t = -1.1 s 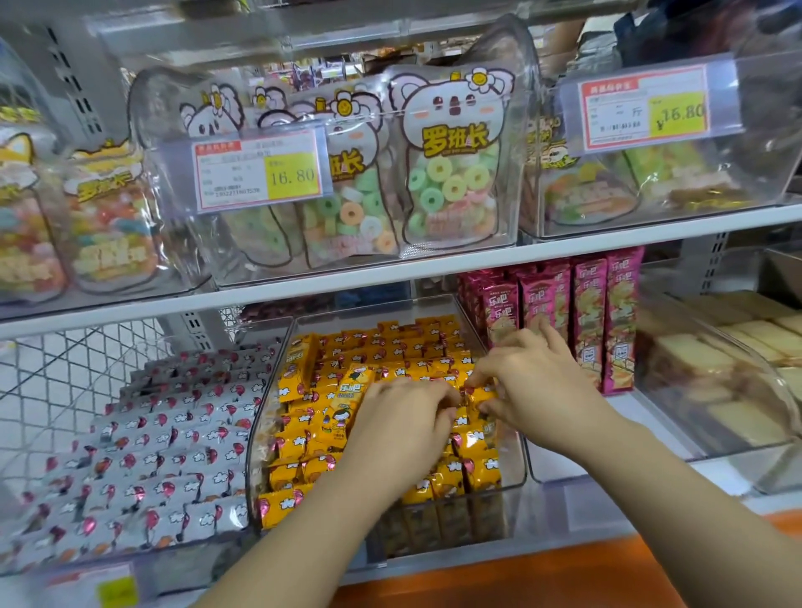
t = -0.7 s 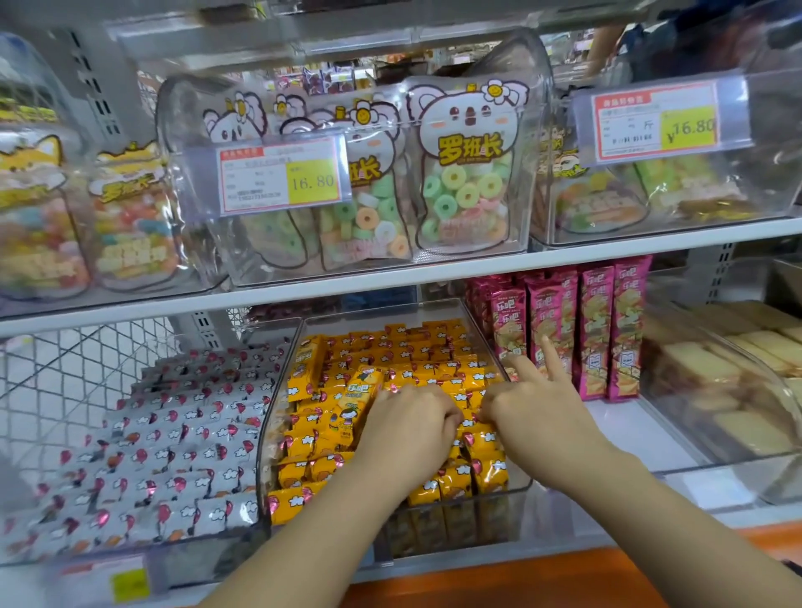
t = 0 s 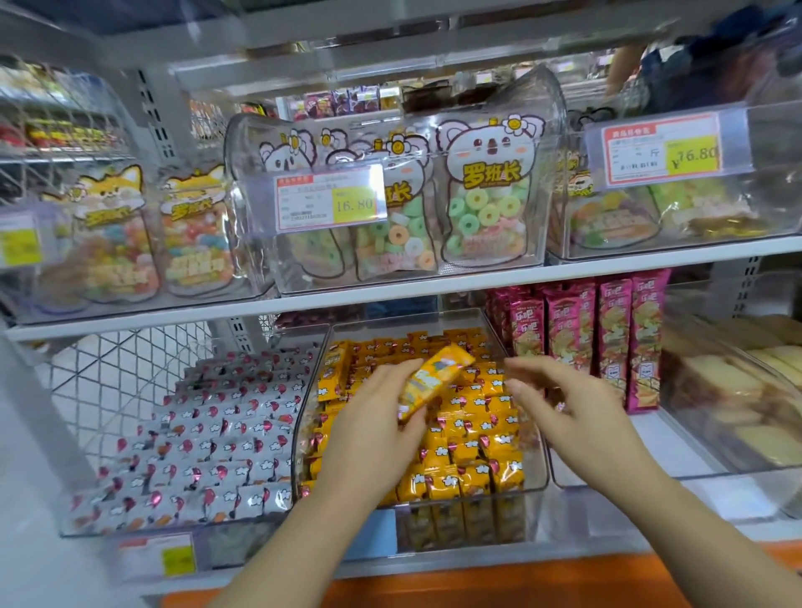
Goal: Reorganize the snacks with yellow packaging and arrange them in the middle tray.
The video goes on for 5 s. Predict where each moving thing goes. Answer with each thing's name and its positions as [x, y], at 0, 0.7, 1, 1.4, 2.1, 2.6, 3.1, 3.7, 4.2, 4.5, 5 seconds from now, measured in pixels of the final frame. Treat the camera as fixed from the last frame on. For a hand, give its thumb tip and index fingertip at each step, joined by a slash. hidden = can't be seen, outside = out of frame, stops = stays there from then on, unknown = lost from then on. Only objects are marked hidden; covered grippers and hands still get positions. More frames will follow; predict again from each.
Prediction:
yellow snack packet: [434, 379] [524, 390] [509, 423] [498, 442] hidden hidden hidden hidden hidden hidden hidden
yellow snack packet: [333, 371] [333, 371] [333, 371] [333, 371] [333, 371] [344, 358] [354, 346] [455, 410] [496, 395] [532, 404] [524, 430]
left hand: [426, 402]/[425, 348] [492, 427]/[495, 424] [475, 423]/[481, 429] [477, 418]/[483, 429] [342, 390]/[335, 356] [359, 380]/[361, 366] [377, 376]/[377, 377] [475, 417]/[471, 373] [525, 405]/[531, 342] [478, 428]/[479, 410] [469, 466]/[461, 468]
right hand: [507, 381]/[497, 356] [521, 382]/[507, 349] [503, 417]/[486, 393] [558, 490]/[539, 476] [492, 460]/[486, 447] [490, 470]/[481, 443] [493, 477]/[494, 448] [543, 508]/[533, 494] [499, 421]/[505, 350] [517, 396]/[526, 338] [517, 418]/[518, 379]

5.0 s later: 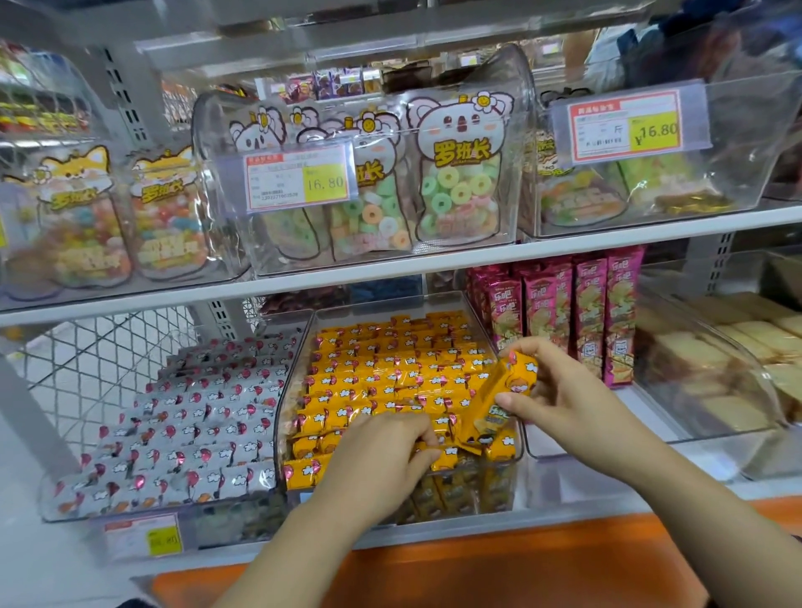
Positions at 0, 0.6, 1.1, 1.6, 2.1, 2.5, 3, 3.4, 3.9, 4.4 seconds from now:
yellow snack packet: [494, 400] [470, 427] [470, 443] [470, 447] [477, 431] [467, 431] [480, 437] [476, 441] hidden hidden
left hand: [448, 440]/[441, 443] [437, 449]/[432, 449] [437, 445]/[436, 451] [433, 444]/[433, 449] [479, 423]/[484, 372] [478, 429]/[480, 387] [488, 444]/[482, 415] [477, 428]/[475, 408] [438, 456]/[431, 435] [416, 454]/[418, 409]
right hand: [492, 392]/[493, 355] [447, 428]/[441, 380] [460, 441]/[460, 418] [475, 468]/[480, 448] [496, 439]/[498, 425] [497, 437]/[509, 436] [503, 447]/[510, 449] [519, 450]/[519, 454] [467, 493]/[476, 449] [420, 443]/[430, 404]

